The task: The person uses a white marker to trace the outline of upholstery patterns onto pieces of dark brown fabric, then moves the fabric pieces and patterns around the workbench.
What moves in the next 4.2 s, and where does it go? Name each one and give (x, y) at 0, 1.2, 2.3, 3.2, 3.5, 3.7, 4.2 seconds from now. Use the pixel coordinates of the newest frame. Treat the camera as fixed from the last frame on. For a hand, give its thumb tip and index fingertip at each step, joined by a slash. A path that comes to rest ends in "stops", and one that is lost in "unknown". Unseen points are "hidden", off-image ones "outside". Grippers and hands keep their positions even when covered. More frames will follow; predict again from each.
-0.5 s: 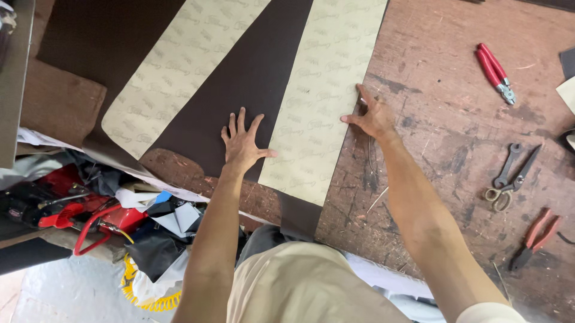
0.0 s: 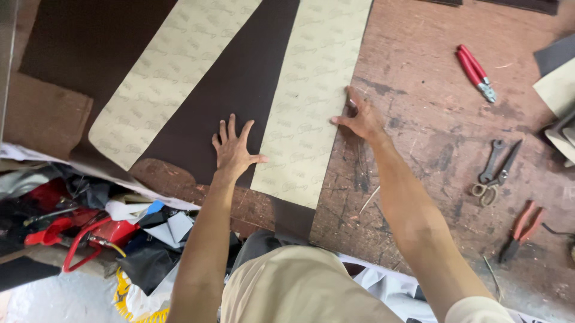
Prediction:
metal scissors with brass-colored handles: (497, 179) (492, 174) (427, 167) stops
small dark wrench: (491, 161) (487, 162) (468, 155) (468, 155) (468, 155) (468, 155) hidden
orange-handled pliers with dark jaws: (520, 232) (520, 232) (527, 218) (351, 48) outside outside outside
left hand: (268, 162)/(251, 122) (293, 182)/(302, 138) (302, 171)/(303, 133) (296, 147)/(308, 120) (297, 154)/(306, 124) (294, 157)/(303, 126) (298, 161)/(299, 128)
right hand: (335, 119)/(353, 86) (474, 174)/(495, 184) (512, 207)/(538, 210) (345, 56)/(360, 57) outside/(334, 3) outside (465, 85)/(483, 77)

